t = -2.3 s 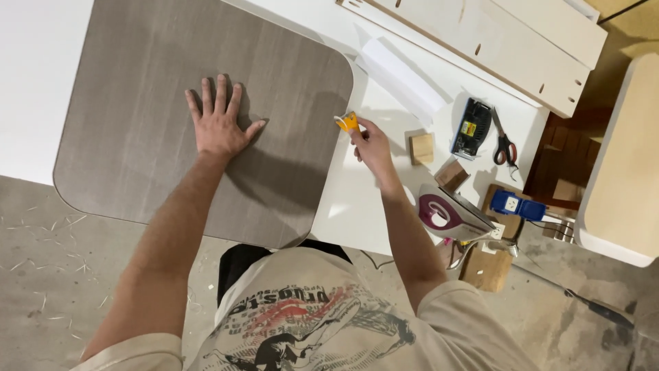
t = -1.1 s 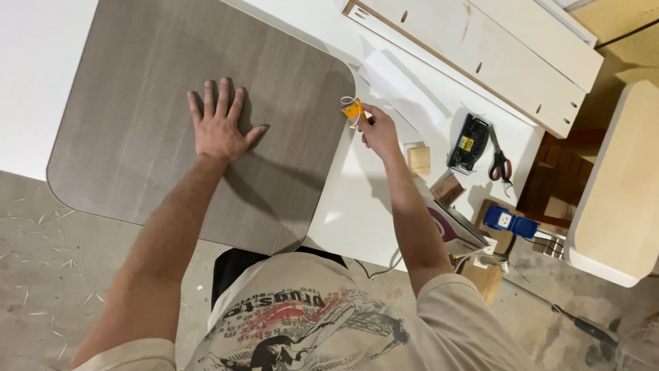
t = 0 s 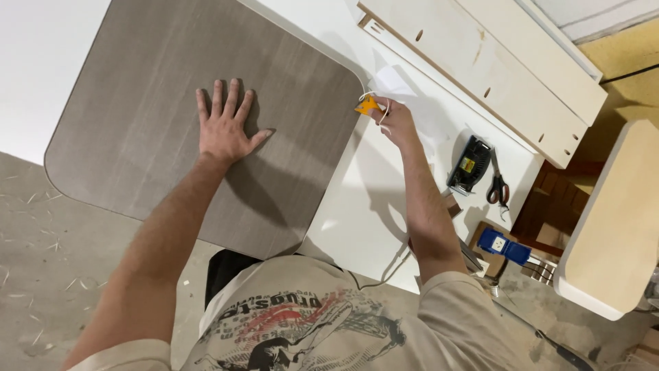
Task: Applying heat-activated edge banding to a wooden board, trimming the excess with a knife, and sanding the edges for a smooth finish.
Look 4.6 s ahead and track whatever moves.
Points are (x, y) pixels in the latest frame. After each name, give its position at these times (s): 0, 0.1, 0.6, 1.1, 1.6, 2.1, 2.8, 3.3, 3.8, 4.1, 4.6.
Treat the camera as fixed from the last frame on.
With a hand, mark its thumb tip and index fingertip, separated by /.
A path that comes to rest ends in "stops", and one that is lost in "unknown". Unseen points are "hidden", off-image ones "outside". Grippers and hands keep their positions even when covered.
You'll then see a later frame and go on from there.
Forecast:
yellow razor scraper: (369, 105) (371, 103) (371, 95) (372, 88) (372, 82) (370, 74) (366, 68) (360, 62) (350, 55) (344, 56) (337, 47)
right hand: (370, 110)/(376, 100) (372, 109)/(377, 99) (371, 101)/(375, 90) (374, 91)/(376, 81) (370, 85)/(371, 74) (369, 77)/(366, 66) (365, 71)/(361, 63) (359, 63)/(353, 56) (349, 60)/(344, 53) (341, 55)/(337, 50) (336, 51)/(331, 44)

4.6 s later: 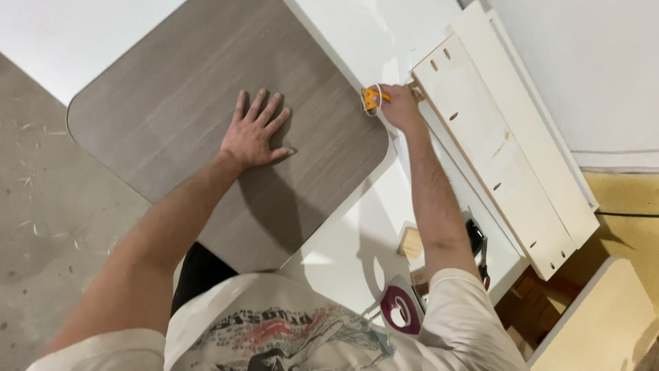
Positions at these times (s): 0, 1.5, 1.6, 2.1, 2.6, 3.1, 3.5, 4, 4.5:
yellow razor scraper: (374, 98) (355, 72) (352, 71) (346, 62) (340, 51) (334, 44) (331, 35) (322, 29) (319, 21)
right hand: (372, 101)/(370, 93) (354, 75)/(350, 67) (352, 73)/(348, 65) (345, 63)/(340, 57) (339, 54)/(337, 47) (332, 44)/(329, 37) (329, 38)/(325, 32) (321, 29)/(317, 23) (320, 25)/(316, 18)

